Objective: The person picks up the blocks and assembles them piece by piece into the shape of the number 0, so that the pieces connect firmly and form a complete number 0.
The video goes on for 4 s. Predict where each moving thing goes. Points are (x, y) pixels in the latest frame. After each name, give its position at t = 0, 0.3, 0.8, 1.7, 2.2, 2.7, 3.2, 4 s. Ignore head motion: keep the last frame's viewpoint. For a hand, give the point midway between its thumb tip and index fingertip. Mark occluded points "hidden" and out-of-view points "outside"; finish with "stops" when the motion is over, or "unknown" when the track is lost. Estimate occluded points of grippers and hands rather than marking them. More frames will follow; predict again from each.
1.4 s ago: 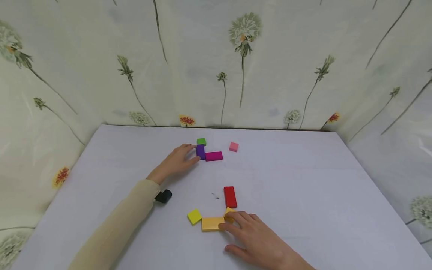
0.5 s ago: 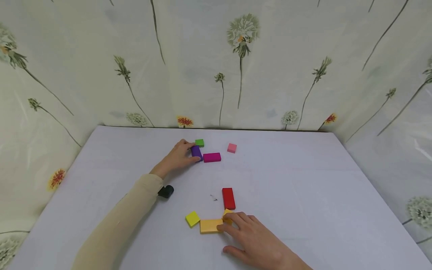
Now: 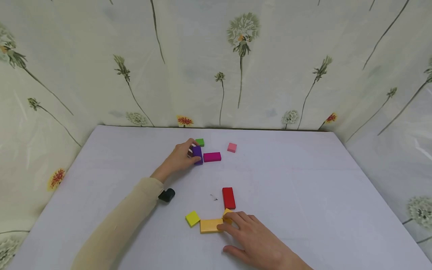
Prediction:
purple rectangular block: (197, 154) (198, 157) (195, 157) (196, 174) (194, 181) (193, 189) (191, 192) (190, 198)
left hand: (208, 152) (209, 153) (206, 153) (207, 168) (205, 175) (205, 183) (202, 186) (201, 191)

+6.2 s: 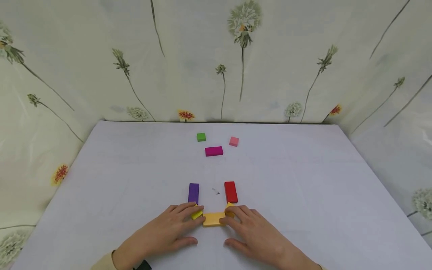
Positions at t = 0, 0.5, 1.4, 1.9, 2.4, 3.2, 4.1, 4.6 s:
right hand: (230, 230) (230, 230) (229, 230) (246, 194) (251, 169) (249, 140) (240, 140) (241, 140)

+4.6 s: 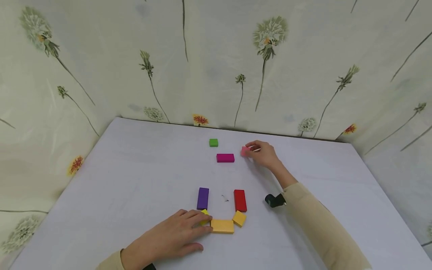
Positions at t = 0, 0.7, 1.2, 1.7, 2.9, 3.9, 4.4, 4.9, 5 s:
small pink square block: (245, 151) (247, 153) (240, 165) (236, 177) (235, 182) stops
right hand: (254, 148) (255, 150) (248, 161) (245, 172) (242, 178) (249, 176) (239, 224) (235, 236) (235, 235)

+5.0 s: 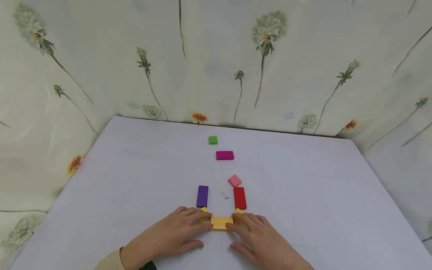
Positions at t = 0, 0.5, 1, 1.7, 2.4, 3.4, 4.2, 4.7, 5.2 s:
small green square block: (213, 140) (213, 140) (213, 140) (213, 140) (214, 142) (212, 144) (210, 149) (211, 161) (210, 172)
left hand: (217, 232) (212, 192) (209, 161) (219, 144) (223, 141) (224, 143) (219, 147) (221, 160) (220, 169)

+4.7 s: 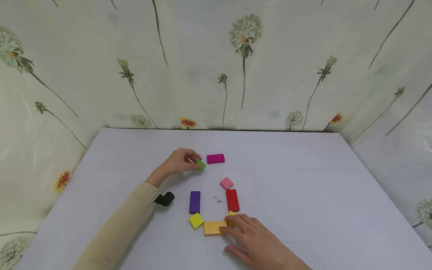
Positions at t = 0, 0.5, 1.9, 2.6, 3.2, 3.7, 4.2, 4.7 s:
small green square block: (200, 165) (200, 176) (200, 183) stops
left hand: (210, 163) (210, 172) (210, 180) (210, 181) (200, 179) (201, 207) (214, 234) (217, 245)

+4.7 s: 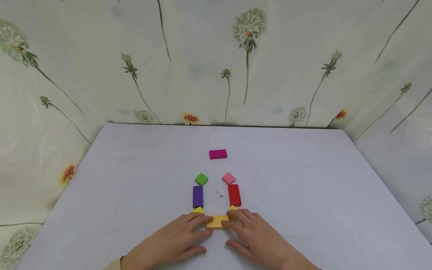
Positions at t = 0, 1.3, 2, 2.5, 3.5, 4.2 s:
magenta rectangular block: (218, 154) (218, 154) (217, 154) (218, 157) (215, 170) (214, 172)
right hand: (231, 232) (238, 160) (226, 153) (226, 155) (225, 165) (223, 167)

